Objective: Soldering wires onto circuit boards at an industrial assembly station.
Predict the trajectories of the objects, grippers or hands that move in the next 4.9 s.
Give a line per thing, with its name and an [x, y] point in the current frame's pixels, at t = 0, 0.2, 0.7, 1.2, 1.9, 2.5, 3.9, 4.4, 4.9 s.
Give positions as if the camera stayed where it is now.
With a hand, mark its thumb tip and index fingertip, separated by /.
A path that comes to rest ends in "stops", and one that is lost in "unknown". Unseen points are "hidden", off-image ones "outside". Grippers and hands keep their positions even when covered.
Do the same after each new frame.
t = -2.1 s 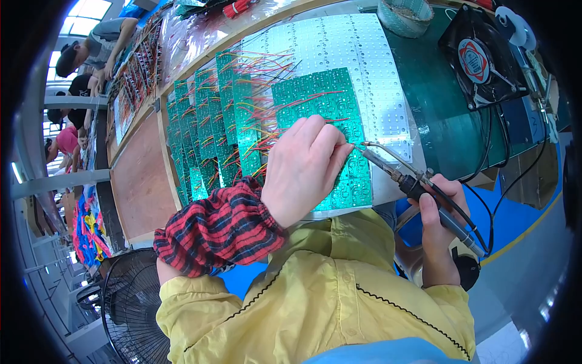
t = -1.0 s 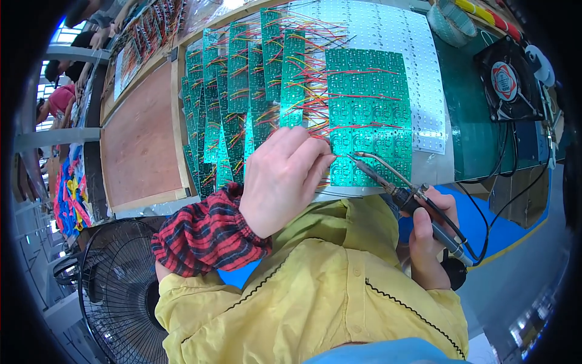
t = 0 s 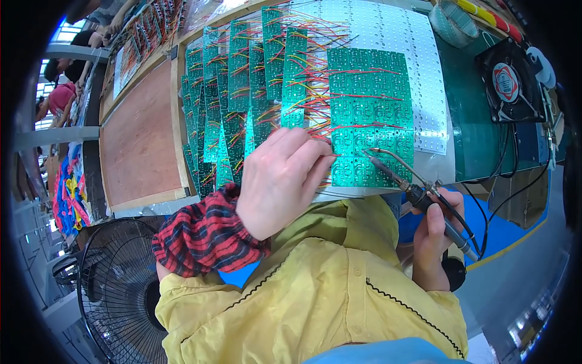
soldering iron with solder feed tube: [418, 197] [428, 197] [420, 203] [420, 201] [418, 201] [435, 203] stops
short red wire: hidden [307, 147] [363, 157] [361, 156] stops
short red wire: hidden hidden hidden hidden hidden [352, 149] [372, 157] [399, 157] [398, 157]
left hand: [322, 157]/[321, 154] [296, 154]/[300, 148] [349, 158]/[347, 153] [346, 156]/[343, 152] [349, 156]/[343, 153] [333, 151]/[334, 146] [354, 158]/[357, 154] [383, 157]/[384, 153] [386, 158]/[384, 153]
right hand: [430, 207]/[436, 198] [440, 209]/[444, 195] [428, 215]/[438, 206] [428, 214]/[438, 205] [423, 213]/[435, 205] [445, 215]/[447, 207] [449, 215]/[453, 207] [452, 216]/[455, 209] [446, 215]/[454, 209]

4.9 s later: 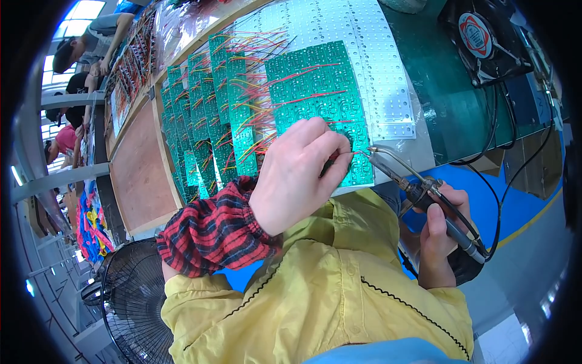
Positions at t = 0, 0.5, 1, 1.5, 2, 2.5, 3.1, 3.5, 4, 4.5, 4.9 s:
soldering iron with solder feed tube: [419, 196] [430, 195] [425, 204] [372, 217] [375, 218] [399, 212] [440, 172] [424, 166] [423, 163] [433, 162] [422, 164]
short red wire: hidden hidden [313, 169] [296, 191] [301, 189] [300, 189] hidden hidden hidden hidden hidden
left hand: [344, 155]/[340, 151] [342, 154]/[339, 151] [297, 171]/[297, 166] [288, 193]/[283, 188] [293, 191]/[288, 189] [292, 190]/[287, 190] [305, 137]/[303, 129] [340, 124]/[337, 117] stops
right hand: [429, 206]/[440, 197] [440, 207]/[446, 197] [437, 217]/[444, 205] [380, 233]/[394, 218] [382, 232]/[394, 219] [413, 224]/[421, 209] [454, 183]/[452, 166] [440, 173]/[444, 161] [439, 164]/[442, 161] [450, 166]/[447, 164] [439, 166]/[441, 163]

